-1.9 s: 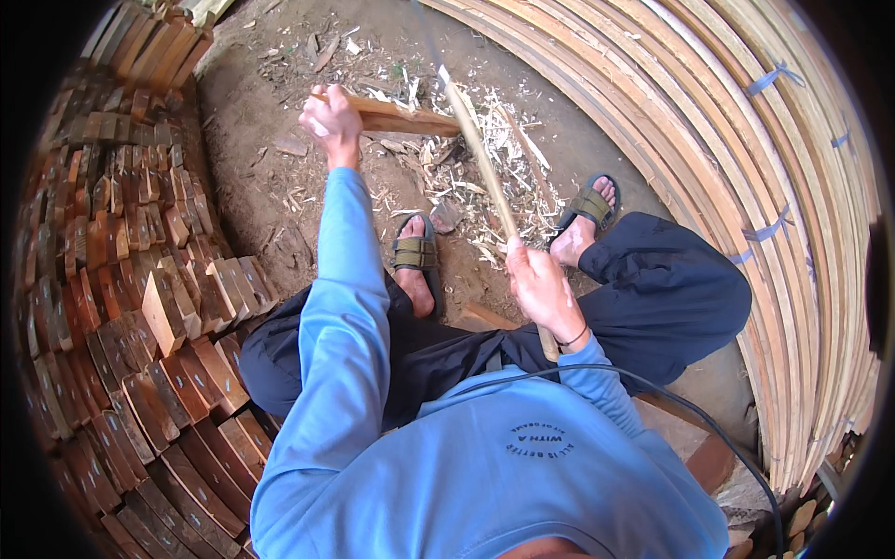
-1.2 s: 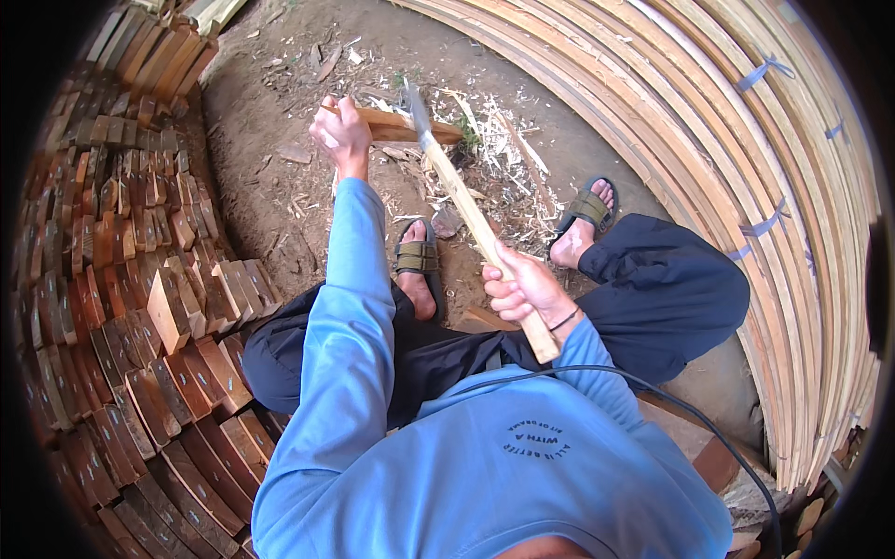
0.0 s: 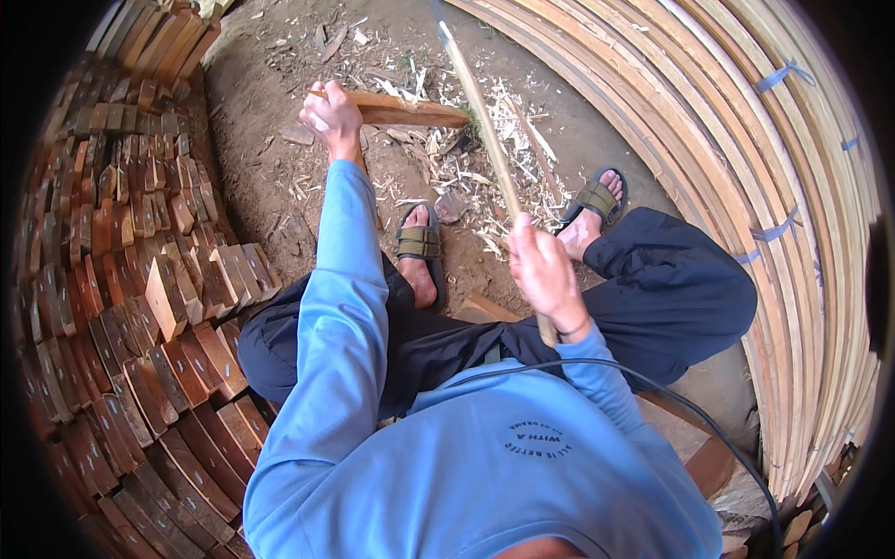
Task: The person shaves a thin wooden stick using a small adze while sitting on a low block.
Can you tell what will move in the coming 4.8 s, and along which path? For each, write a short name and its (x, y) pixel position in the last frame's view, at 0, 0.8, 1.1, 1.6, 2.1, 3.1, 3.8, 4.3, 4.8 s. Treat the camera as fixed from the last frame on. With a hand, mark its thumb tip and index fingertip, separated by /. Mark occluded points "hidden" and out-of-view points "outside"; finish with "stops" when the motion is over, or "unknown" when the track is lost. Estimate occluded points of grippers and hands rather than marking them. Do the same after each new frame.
long wooden-handled blade tool: (495, 151) (503, 148) (469, 199) (492, 191) (472, 180) (461, 183) (460, 196) (482, 201) (469, 200)
right hand: (515, 224)/(511, 263) (530, 209)/(521, 252) (491, 238)/(505, 260) (506, 236)/(516, 262) (500, 224)/(498, 257) (485, 229)/(492, 262) (488, 239)/(498, 267) (507, 240)/(513, 265) (490, 245)/(501, 272)

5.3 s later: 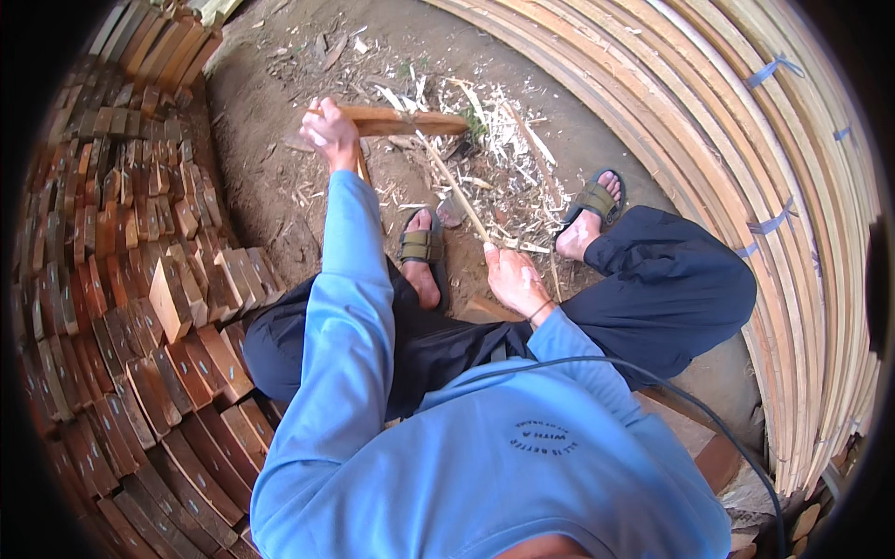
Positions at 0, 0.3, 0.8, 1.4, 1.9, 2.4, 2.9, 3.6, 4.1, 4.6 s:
long wooden-handled blade tool: (463, 200) (477, 158) (472, 159) (469, 146) (463, 155) (472, 140) (485, 134) (478, 198) (464, 190) (453, 191)
left hand: (328, 99)/(333, 107) (330, 100)/(333, 110) (326, 103)/(332, 113) (327, 100)/(333, 109) (330, 97)/(336, 107) (327, 104)/(333, 113) (329, 100)/(334, 113) (347, 89)/(350, 100) (336, 94)/(339, 105) (328, 103)/(333, 114)
right hand: (487, 240)/(497, 268) (494, 228)/(493, 257) (491, 224)/(496, 250) (488, 232)/(489, 251) (496, 230)/(494, 269) (487, 214)/(493, 247) (507, 198)/(502, 245) (508, 232)/(503, 269) (489, 234)/(500, 261) (479, 239)/(493, 263)

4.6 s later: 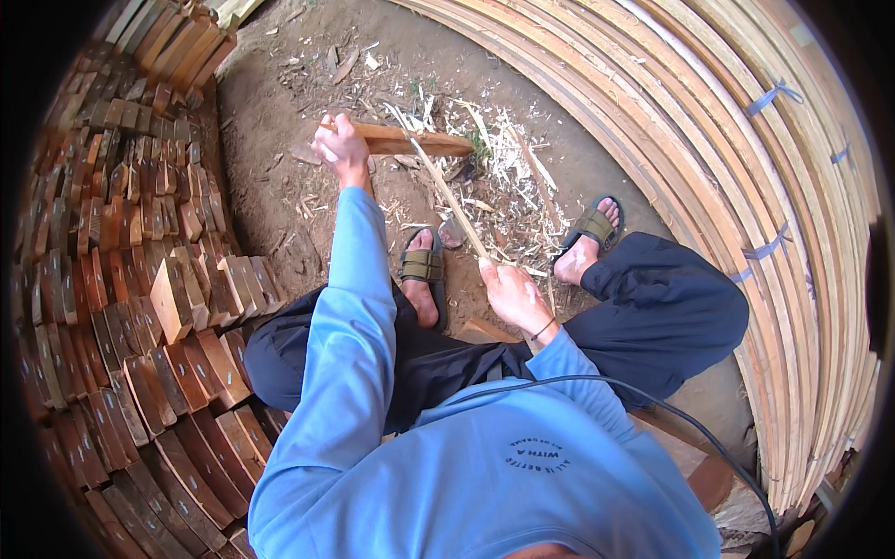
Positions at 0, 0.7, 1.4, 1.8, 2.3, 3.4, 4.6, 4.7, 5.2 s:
long wooden-handled blade tool: (459, 212) (472, 221) (492, 162) (469, 214) (524, 174) (524, 174) (477, 224) (488, 216) (475, 231)
tapered brown wooden stick: (399, 140) (406, 137) (400, 143) (402, 137) (400, 138) (397, 145) (399, 121) stops
left hand: (341, 116)/(345, 128) (355, 109)/(356, 121) (337, 121)/(343, 134) (344, 113)/(347, 126) (345, 113)/(347, 124) (331, 125)/(336, 137) (344, 84)/(348, 95) (342, 87)/(346, 97) (339, 91)/(342, 101)
right hand: (482, 260)/(494, 284) (499, 256)/(491, 294) (516, 231)/(507, 272) (497, 255)/(500, 291) (544, 229)/(525, 273) (531, 224)/(523, 247) (488, 274)/(487, 280) (493, 267)/(492, 273) (483, 280)/(483, 288)

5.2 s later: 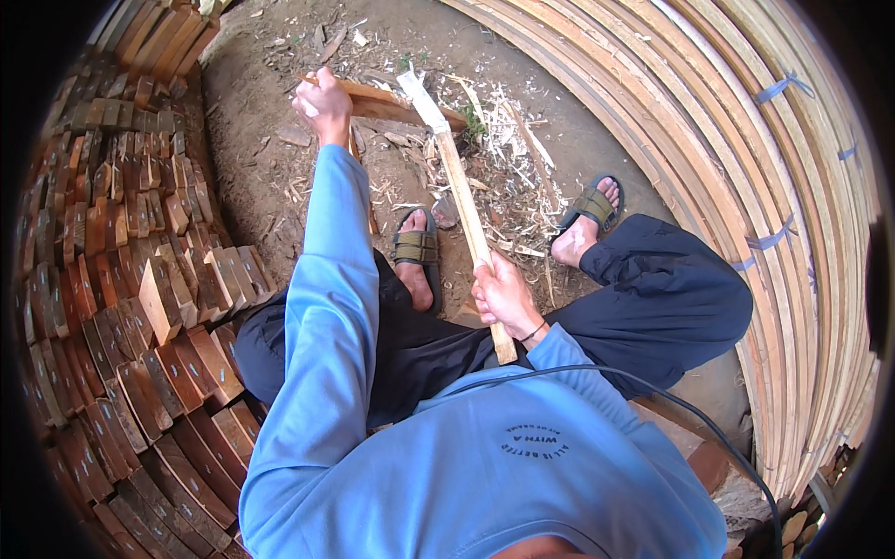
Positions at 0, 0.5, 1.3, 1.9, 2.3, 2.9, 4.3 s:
long wooden-handled blade tool: (468, 214) (464, 207) (453, 214) (455, 201) (451, 197) (485, 194) (459, 197)
left hand: (321, 72)/(325, 82) (326, 73)/(331, 81) (314, 82)/(321, 91) (315, 82)/(322, 93) (314, 80)/(321, 92) (310, 90)/(317, 100) (320, 77)/(326, 87)
right hand: (478, 265)/(477, 273) (467, 256)/(469, 259) (456, 267)/(458, 271) (458, 248)/(459, 250) (459, 249)/(468, 248) (489, 257)/(501, 256) (472, 243)/(480, 233)

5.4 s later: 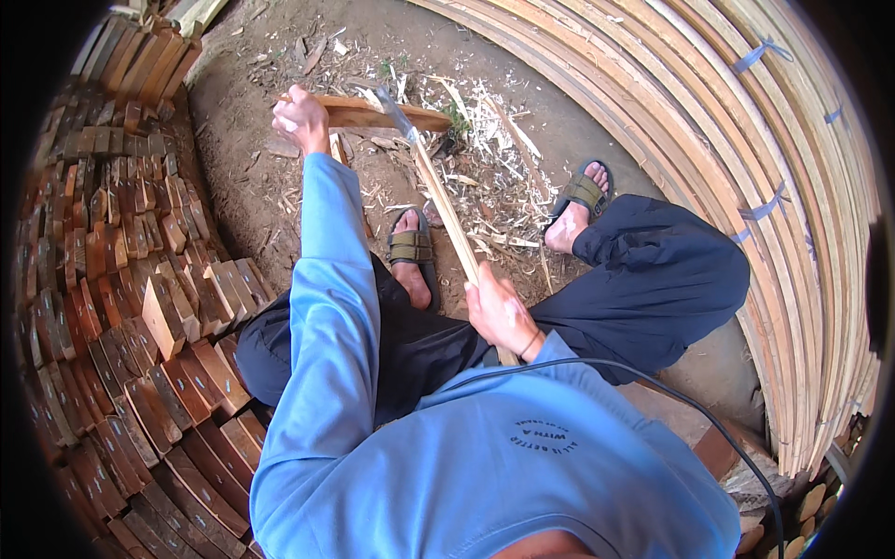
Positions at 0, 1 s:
long wooden-handled blade tool: (453, 226) (460, 134)
left hand: (295, 85)/(303, 99) (301, 107)/(311, 117)
right hand: (470, 288)/(479, 278) (478, 169)/(466, 191)

